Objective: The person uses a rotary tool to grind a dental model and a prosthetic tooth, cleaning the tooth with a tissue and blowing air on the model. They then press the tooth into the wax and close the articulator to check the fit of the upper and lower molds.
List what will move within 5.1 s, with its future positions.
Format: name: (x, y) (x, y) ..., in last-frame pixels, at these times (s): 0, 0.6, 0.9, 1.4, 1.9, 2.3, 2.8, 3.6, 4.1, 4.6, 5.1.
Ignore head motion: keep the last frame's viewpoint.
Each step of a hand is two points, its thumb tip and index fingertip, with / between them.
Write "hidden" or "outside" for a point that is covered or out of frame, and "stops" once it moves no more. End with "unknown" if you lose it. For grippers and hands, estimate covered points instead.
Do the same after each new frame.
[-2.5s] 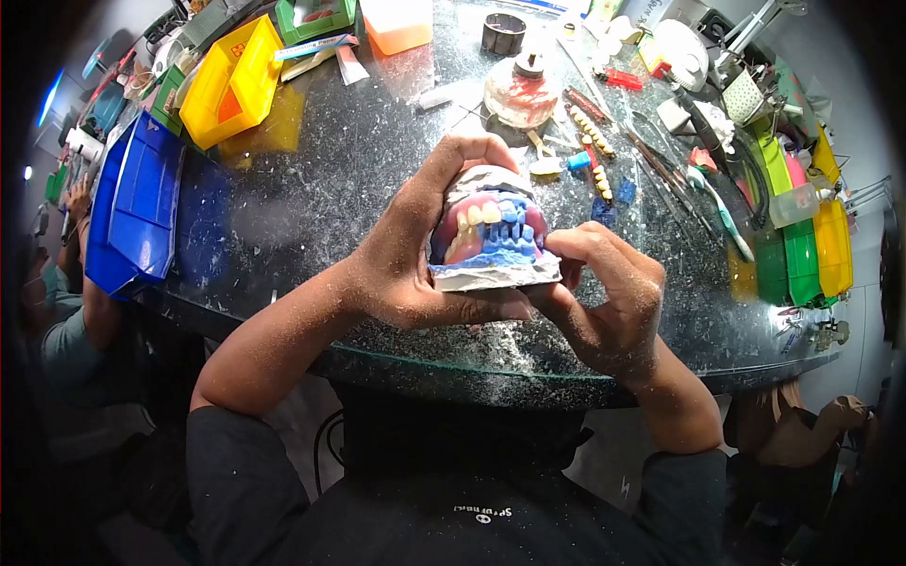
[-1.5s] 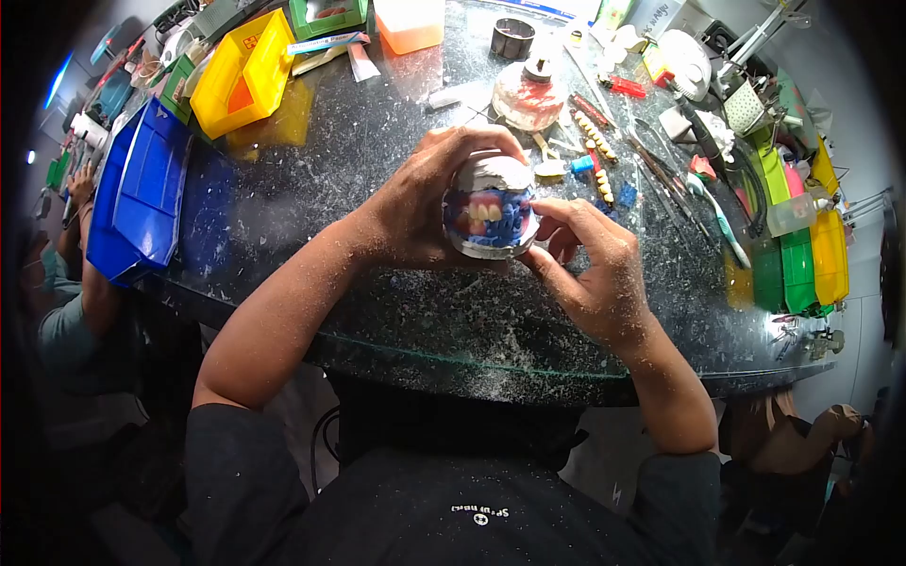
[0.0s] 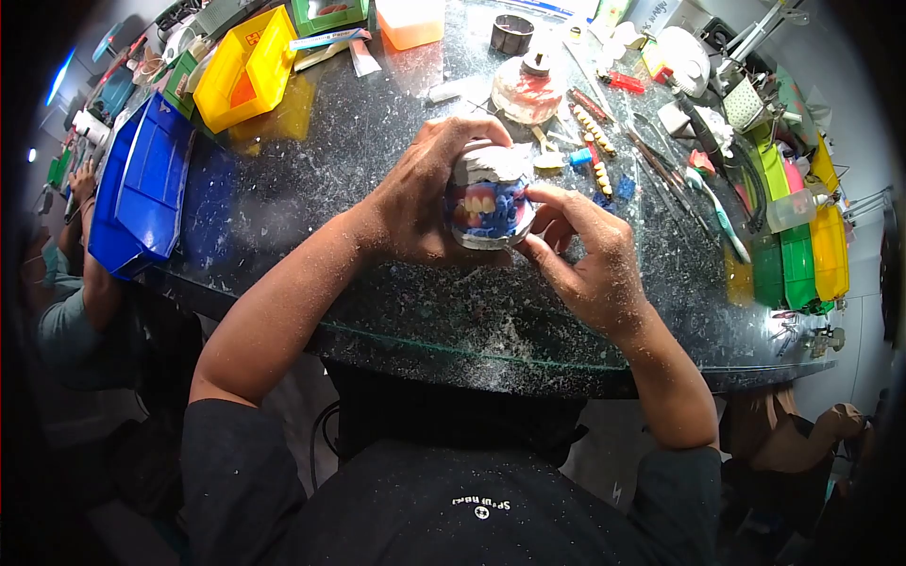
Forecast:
articulator with upper and lower dental models: (488, 197) (485, 197) (483, 198) (482, 198) (476, 190) (451, 167) (452, 174) (465, 174) stops
small blue articulating paper: (602, 201) (602, 201) (602, 201) (602, 201) (602, 201) (602, 201) (608, 196) (477, 214) stops
left hand: (487, 258)/(508, 135) (466, 265)/(510, 137) (462, 242)/(511, 145) (465, 242)/(510, 144) (465, 233)/(492, 124) (474, 224)/(461, 103) (475, 219)/(459, 105) (473, 193)/(473, 134) (476, 200)/(474, 141) stops
right hand: (525, 243)/(528, 192) (520, 246)/(526, 195) (519, 245)/(525, 194) (520, 244)/(524, 195) (535, 233)/(538, 194) (638, 182)/(639, 180) (613, 204)/(619, 207) (490, 212)/(510, 207) stops

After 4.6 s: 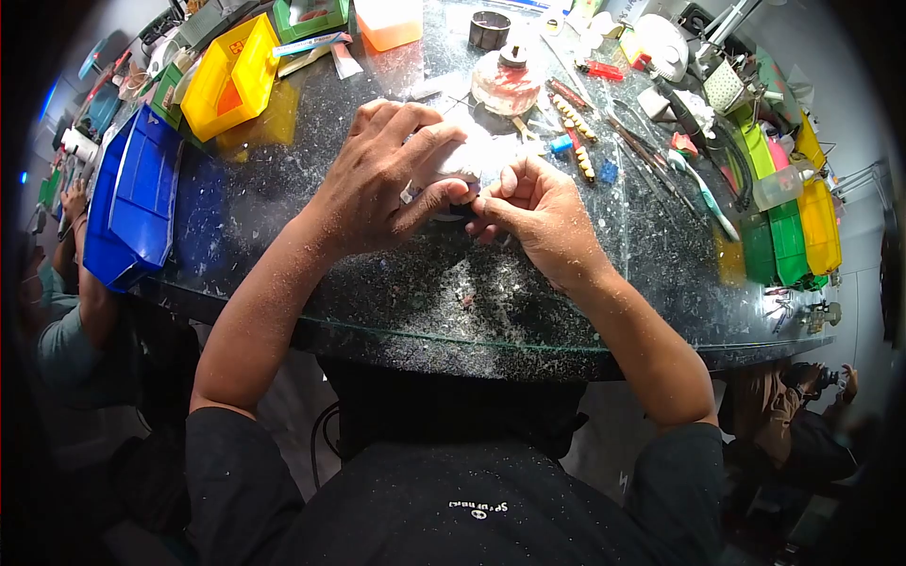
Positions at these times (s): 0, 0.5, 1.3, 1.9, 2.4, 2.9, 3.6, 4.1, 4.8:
articulator with upper and lower dental models: (453, 167) (454, 167) (422, 153) (403, 142) (401, 179) (404, 184) (402, 74) (435, 105) (446, 115)
black rotary tool handpiece: (682, 108) (682, 108) (682, 108) (674, 101) (718, 68) (675, 74) (542, 152) (525, 179) (522, 195)
small blue articulating paper: (466, 204) (467, 205) (600, 140) hidden hidden hidden hidden hidden hidden
left hand: (461, 187)/(455, 132) (463, 189)/(457, 134) (368, 82)/(411, 75) (326, 72)/(398, 66) (337, 76)/(411, 91) (331, 79)/(417, 96) (421, 176)/(363, 46) (428, 213)/(400, 82) (434, 226)/(416, 95)
right hand: (479, 200)/(498, 193) (481, 201)/(501, 194) (615, 144)/(625, 139) (677, 116)/(677, 88) (711, 69)/(715, 33) (640, 63)/(650, 49) (460, 221)/(550, 163) (459, 243)/(557, 180) (464, 259)/(553, 187)

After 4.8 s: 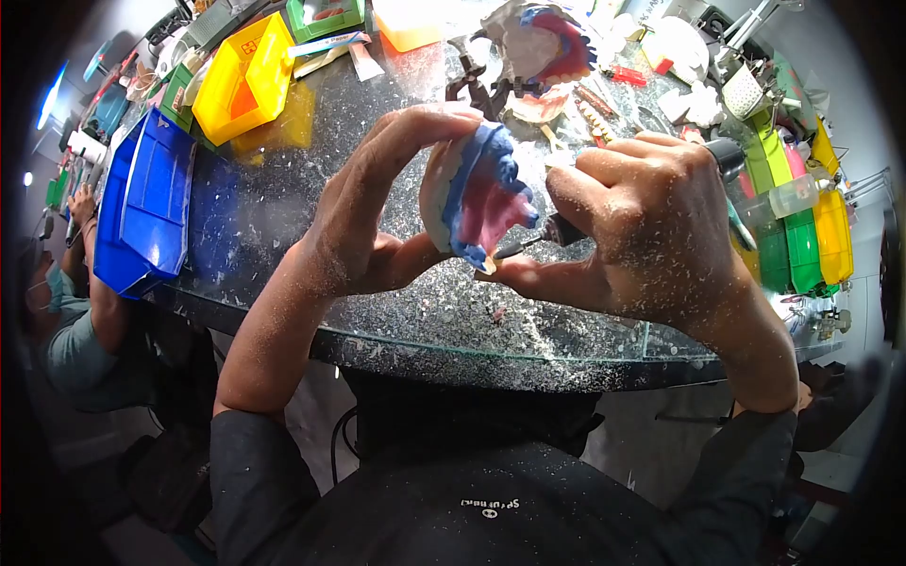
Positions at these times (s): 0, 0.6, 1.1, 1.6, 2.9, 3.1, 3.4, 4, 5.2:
articulator with upper and lower dental models: (491, 134) (491, 138) (372, 148) (380, 167) (386, 162) (406, 156) (415, 152) (398, 166) (392, 161)
black rotary tool handpiece: (572, 226) (572, 232) (597, 233) (604, 244) (600, 233) (602, 224) (600, 234) (593, 257) (617, 246)
left hand: (474, 248)/(463, 115) (470, 253)/(466, 118) (469, 223)/(375, 264) (475, 254)/(417, 315) (472, 247)/(423, 309) (469, 263)/(391, 228) (471, 260)/(363, 160) (467, 258)/(394, 285) (483, 251)/(374, 246)
right hand: (505, 284)/(594, 211) (505, 285)/(595, 218) (520, 263)/(615, 228) (506, 313)/(632, 257) (503, 309)/(625, 231) (505, 308)/(632, 219) (514, 299)/(640, 220) (503, 304)/(629, 244) (525, 291)/(645, 232)

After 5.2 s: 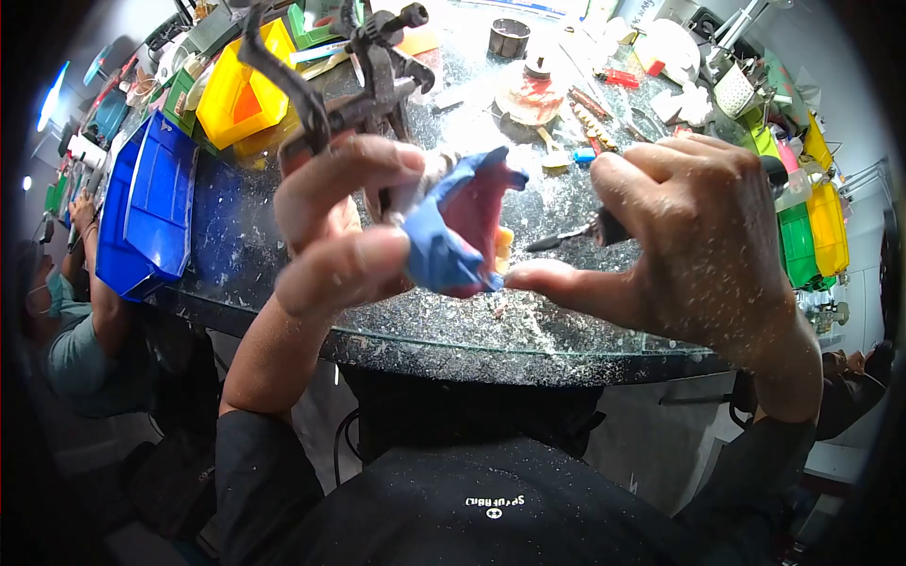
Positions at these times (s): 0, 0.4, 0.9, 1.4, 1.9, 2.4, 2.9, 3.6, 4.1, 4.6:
articulator with upper and lower dental models: (403, 156) (377, 122) (431, 183) (439, 181) (443, 186) (443, 189) (444, 189) (471, 158) (508, 150) (516, 153)
black rotary tool handpiece: (612, 226) (648, 139) (577, 297) (585, 248) (571, 243) (567, 245) (567, 245) (565, 213) (559, 229) (560, 229)
left hand: (486, 241)/(391, 228) (238, 103)/(293, 59) (327, 92)/(411, 88) (339, 80)/(401, 89) (382, 99)/(411, 123) (382, 100)/(411, 125) (384, 101)/(410, 122) (468, 145)/(443, 97) (518, 195)/(466, 103) (521, 198)/(469, 102)
right hand: (527, 278)/(639, 222) (610, 151)/(639, 139) (521, 288)/(531, 226) (520, 287)/(565, 221) (514, 286)/(589, 256) (511, 288)/(586, 257) (514, 287)/(588, 260) (543, 227)/(569, 216) (504, 266)/(575, 239) (506, 262)/(582, 245)

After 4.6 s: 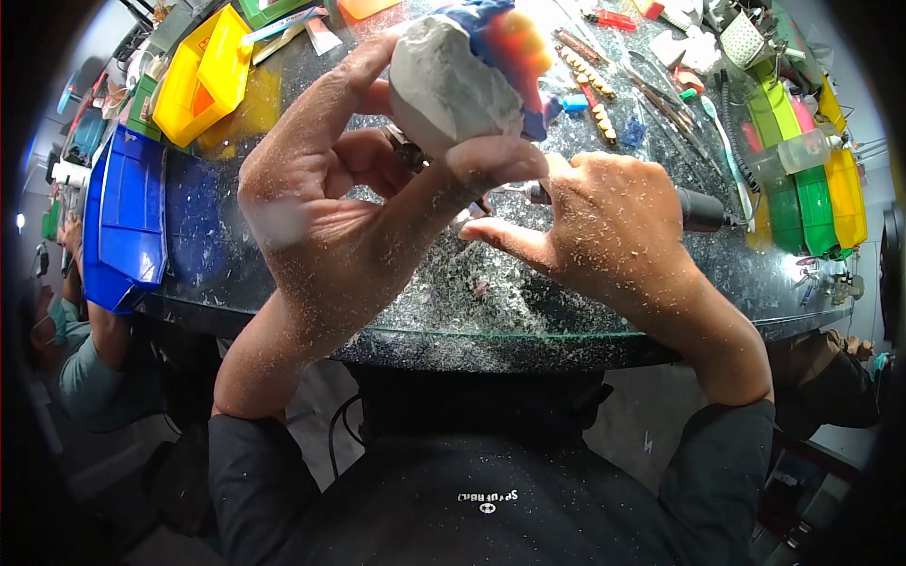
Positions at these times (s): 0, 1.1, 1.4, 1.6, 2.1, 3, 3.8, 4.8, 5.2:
articulator with upper and lower dental models: (460, 102) (426, 96) (420, 93) (419, 94) (425, 97) (401, 118) (465, 172) (506, 192) (504, 183)
black rotary tool handpiece: (546, 192) (533, 176) (526, 176) (525, 176) (523, 177) (541, 171) (591, 264) (612, 267) (617, 266)
left hand: (469, 161)/(395, 47) (433, 123)/(389, 43) (416, 126)/(386, 45) (427, 106)/(385, 41) (412, 117)/(370, 50) (383, 114)/(387, 59) (404, 127)/(411, 81) (484, 168)/(527, 128) (500, 313)/(534, 109)
right hand: (480, 236)/(575, 209) (473, 231)/(561, 181) (472, 224)/(554, 184) (470, 224)/(552, 185) (471, 221)/(549, 187) (479, 229)/(566, 178) (544, 252)/(552, 173) (545, 260)/(575, 189) (561, 266)/(579, 181)

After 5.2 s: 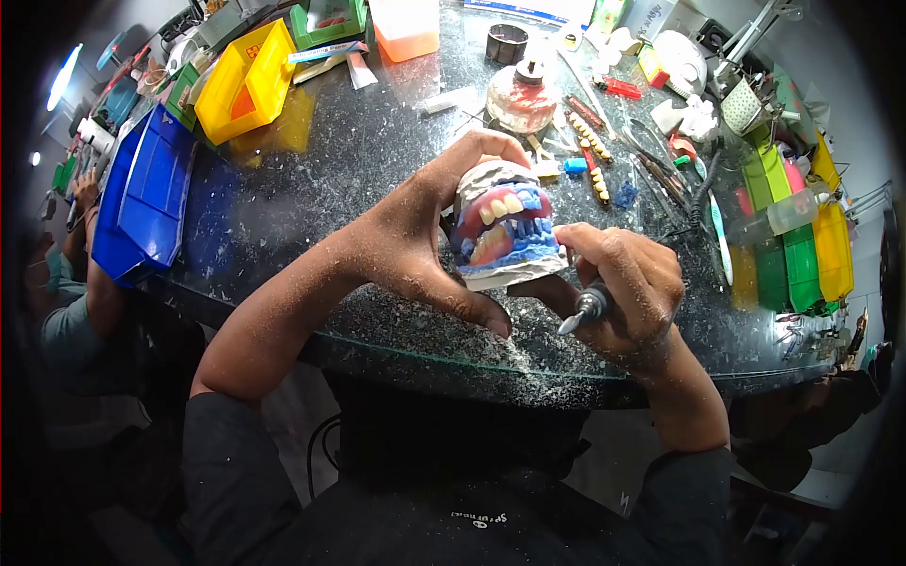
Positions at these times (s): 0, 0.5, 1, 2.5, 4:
articulator with upper and lower dental models: (505, 226) (504, 232) (502, 231) (486, 196) (482, 192)
black rotary tool handpiece: (593, 303) (588, 309) (582, 306) (566, 284) (694, 113)
crumpled white tissue: (695, 116) (695, 116) (695, 116) (695, 116) (736, 72)
left hand: (490, 336)/(537, 168) (488, 329)/(534, 177) (488, 292)/(528, 158) (489, 229)/(509, 142) (464, 239)/(511, 135)
right hand: (546, 301)/(566, 229) (545, 307)/(562, 241) (541, 310)/(555, 239) (514, 272)/(533, 226) (758, 73)/(757, 69)

